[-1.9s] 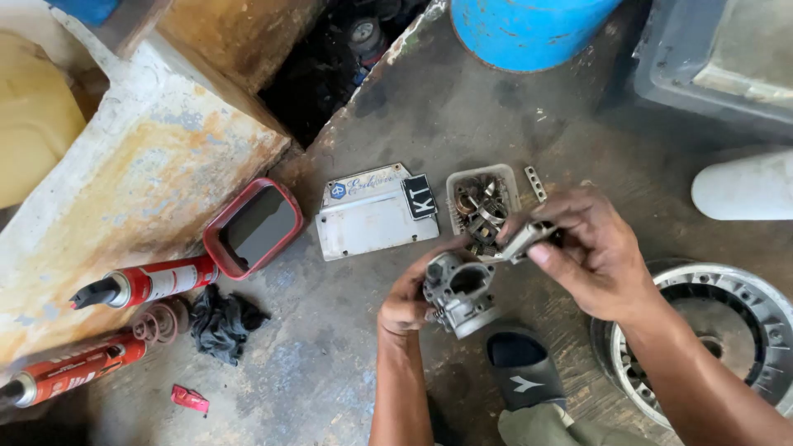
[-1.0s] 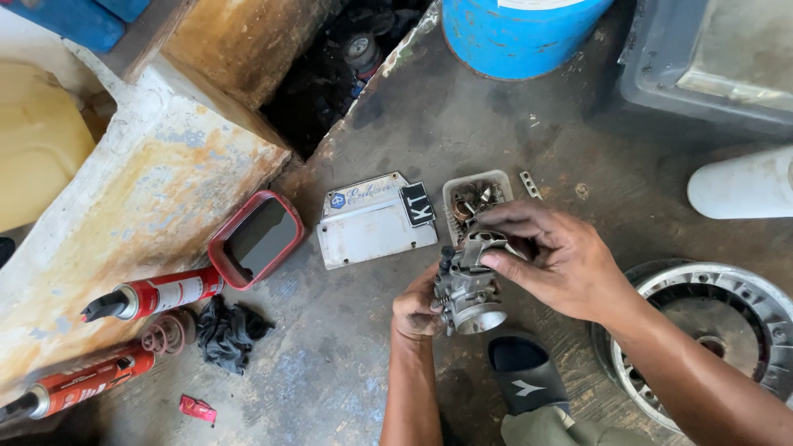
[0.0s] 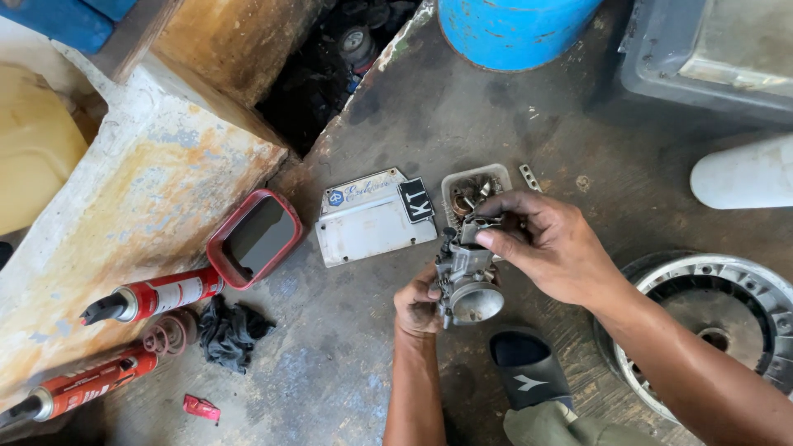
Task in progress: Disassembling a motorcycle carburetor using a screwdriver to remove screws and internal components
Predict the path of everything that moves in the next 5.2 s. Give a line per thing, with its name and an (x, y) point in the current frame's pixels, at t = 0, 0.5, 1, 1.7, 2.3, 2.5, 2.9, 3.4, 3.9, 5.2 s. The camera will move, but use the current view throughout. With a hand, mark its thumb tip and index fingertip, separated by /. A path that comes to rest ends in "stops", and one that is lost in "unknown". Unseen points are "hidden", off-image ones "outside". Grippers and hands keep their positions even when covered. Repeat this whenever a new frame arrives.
silver carburetor body: (468, 285) (466, 281) (466, 283) (466, 279) (467, 279) (467, 277) (474, 271) (474, 268) (454, 273) (440, 278)
metal throttle slide: (481, 229) (500, 207) (484, 226) (482, 232) (480, 236) hidden hidden hidden hidden hidden
left hand: (434, 297)/(457, 254) (430, 294)/(452, 255) (430, 295)/(451, 256) (432, 286)/(455, 251) (430, 288)/(454, 257) (430, 282)/(458, 259) (436, 279)/(458, 265) (436, 276)/(460, 263) (422, 275)/(442, 249) (404, 283)/(437, 245)
right hand: (489, 244)/(485, 224) (517, 198)/(501, 195) (502, 238)/(486, 209) (505, 236)/(488, 224) (501, 243)/(488, 237) (493, 240)/(478, 234) (498, 245)/(496, 253) (502, 244)/(496, 252) (487, 241)/(484, 260) (465, 254)/(465, 231)

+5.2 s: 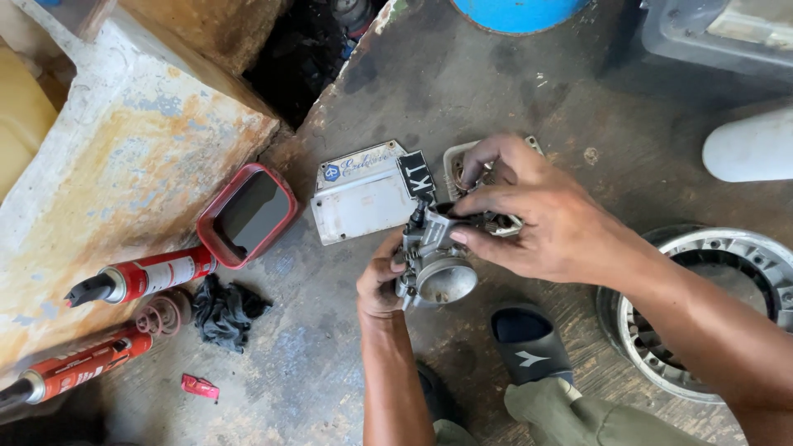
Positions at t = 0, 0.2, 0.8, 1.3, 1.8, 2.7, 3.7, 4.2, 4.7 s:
silver carburetor body: (435, 260) (441, 261) (396, 226) (435, 247) (462, 251) (404, 216) (395, 214) stops
small white plastic retainer: hidden hidden hidden (518, 207) (503, 271) hidden (470, 291) stops
left hand: (397, 267)/(431, 225) (409, 275)/(435, 221) (386, 245)/(384, 207) (452, 302)/(427, 215) (479, 310)/(436, 206) (427, 259)/(367, 203) (423, 249)/(363, 198) (426, 246)/(366, 205) (419, 246)/(364, 210)
right hand: (460, 238)/(459, 212) (487, 228)/(467, 218) (482, 220)/(487, 207) (524, 223)/(523, 193) (515, 287)/(517, 258) (473, 205)/(470, 197) (472, 193)/(472, 180) (469, 202)/(473, 192) (469, 203)/(475, 191)

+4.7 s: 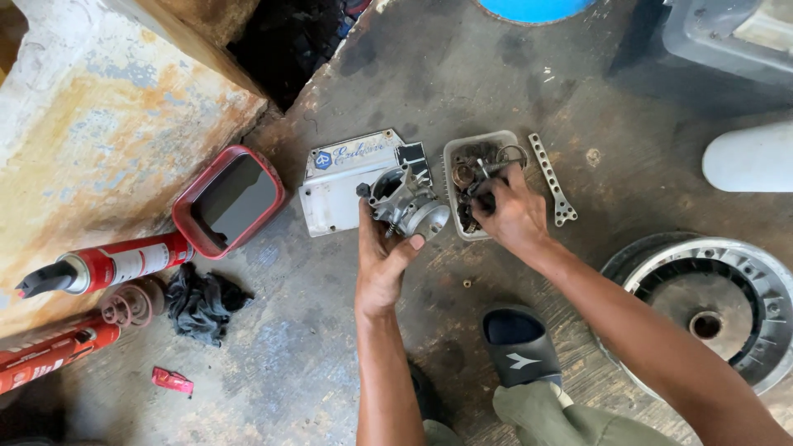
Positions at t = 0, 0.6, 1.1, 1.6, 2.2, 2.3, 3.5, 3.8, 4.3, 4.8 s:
silver carburetor body: (405, 204) (386, 213) (384, 224) (389, 230) (400, 245) (406, 247) (424, 256) stops
long metal coil spring: hidden hidden hidden hidden (490, 181) (494, 184) (454, 271) (464, 265) (457, 261) (460, 259)
clear plastic tub of small parts: (483, 183) (483, 183) (504, 188) (504, 195) (489, 216) stops
left hand: (426, 244)/(367, 200) (404, 251)/(364, 203) (409, 260)/(348, 217) (414, 265)/(356, 221) (429, 286)/(384, 217) (433, 290)/(391, 219) (444, 302)/(400, 225) (451, 300)/(406, 233) stops
right hand: (474, 203)/(482, 191) (437, 237)/(431, 211) (461, 219)/(456, 167) (453, 182)/(452, 177) (471, 183)/(466, 174) (502, 191)/(483, 180) (461, 281)/(462, 263) (454, 271)/(470, 253) (445, 278)/(487, 267) (449, 270)/(487, 259)

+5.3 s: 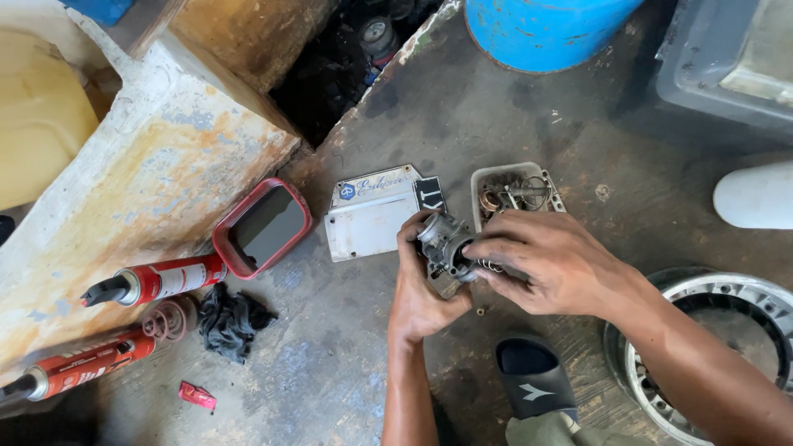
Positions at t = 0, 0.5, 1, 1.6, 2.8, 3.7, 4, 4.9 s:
silver carburetor body: (447, 245) (447, 247) (418, 236) (399, 233) (449, 257) (460, 254) (463, 254) (442, 234)
long metal coil spring: (488, 265) (475, 254) (431, 224) (379, 210) (485, 283) (502, 261) (540, 256) hidden
small white plastic retainer: (480, 311) (480, 311) (480, 311) hidden hidden (491, 270) hidden hidden
left hand: (468, 293)/(431, 233) (473, 297)/(436, 232) (444, 274)/(402, 212) (411, 263)/(362, 214) (469, 298)/(430, 235) (479, 298)/(444, 232) (482, 297)/(446, 231) (436, 273)/(414, 199)
right hand: (484, 275)/(474, 259) (468, 267)/(465, 235) (484, 258)/(473, 233) (446, 307)/(442, 297) (497, 295)/(486, 251) (500, 284)/(496, 269) (521, 268)/(528, 250) (474, 223)/(459, 220)

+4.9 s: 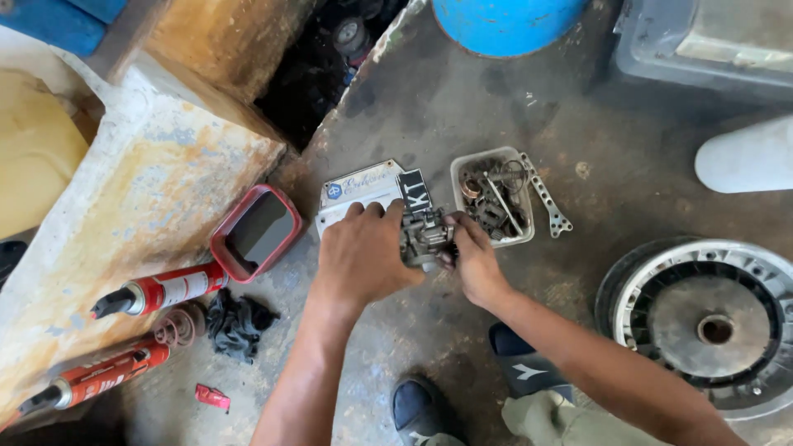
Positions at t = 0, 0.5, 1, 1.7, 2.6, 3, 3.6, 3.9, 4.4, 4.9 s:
silver carburetor body: (421, 238) (403, 238) (403, 209) (400, 225) (400, 236) (398, 261) (395, 261) (385, 262) stops
metal throttle slide: hidden hidden hidden (425, 234) (431, 242) (456, 254) (455, 252) (455, 249) (448, 243) (466, 254)
left hand: (419, 275)/(393, 207) (401, 249)/(385, 217) (433, 231)/(408, 215) (410, 238)/(374, 233) (418, 249)/(407, 255) (425, 268)/(405, 269) (421, 260)/(393, 265) (446, 271)/(424, 224) (460, 253)/(449, 223) (475, 256)/(464, 241)
right hand: (457, 223)/(443, 222) (445, 224)/(433, 250) (444, 213)/(431, 244) (431, 243)/(425, 235) (435, 244)/(436, 238) (470, 259)/(469, 256) (469, 252)/(468, 252) (470, 247)/(470, 245) (503, 231)/(487, 221) (501, 243)/(489, 227)

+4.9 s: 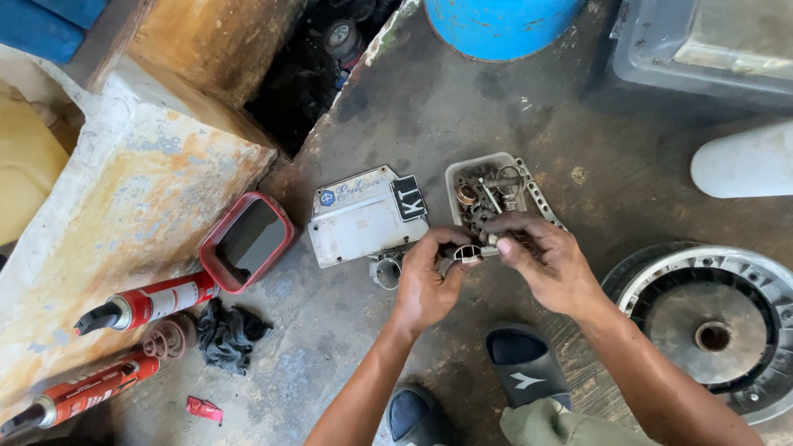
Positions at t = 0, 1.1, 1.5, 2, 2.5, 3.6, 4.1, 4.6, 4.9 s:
metal throttle slide: (466, 255) (467, 257) (474, 255) (467, 255) (461, 251) (464, 249) (463, 249) (449, 244) (453, 247)
long metal coil spring: hidden (503, 210) (523, 219) (507, 237) (500, 240) (509, 241) (500, 248) (494, 243) (493, 238)
left hand: (475, 258)/(464, 242) (479, 256)/(467, 244) (487, 259)/(474, 240) (487, 258)/(472, 241) (486, 258)/(472, 236) (460, 246)/(471, 239) (467, 254)/(468, 242) stops
right hand: (503, 244)/(490, 228) (488, 258)/(473, 241) (531, 215)/(491, 208) (506, 245)/(503, 222) (498, 248)/(494, 226) (506, 252)/(490, 245) (492, 257)/(488, 245) (494, 260)/(490, 240) (489, 254)/(476, 229)

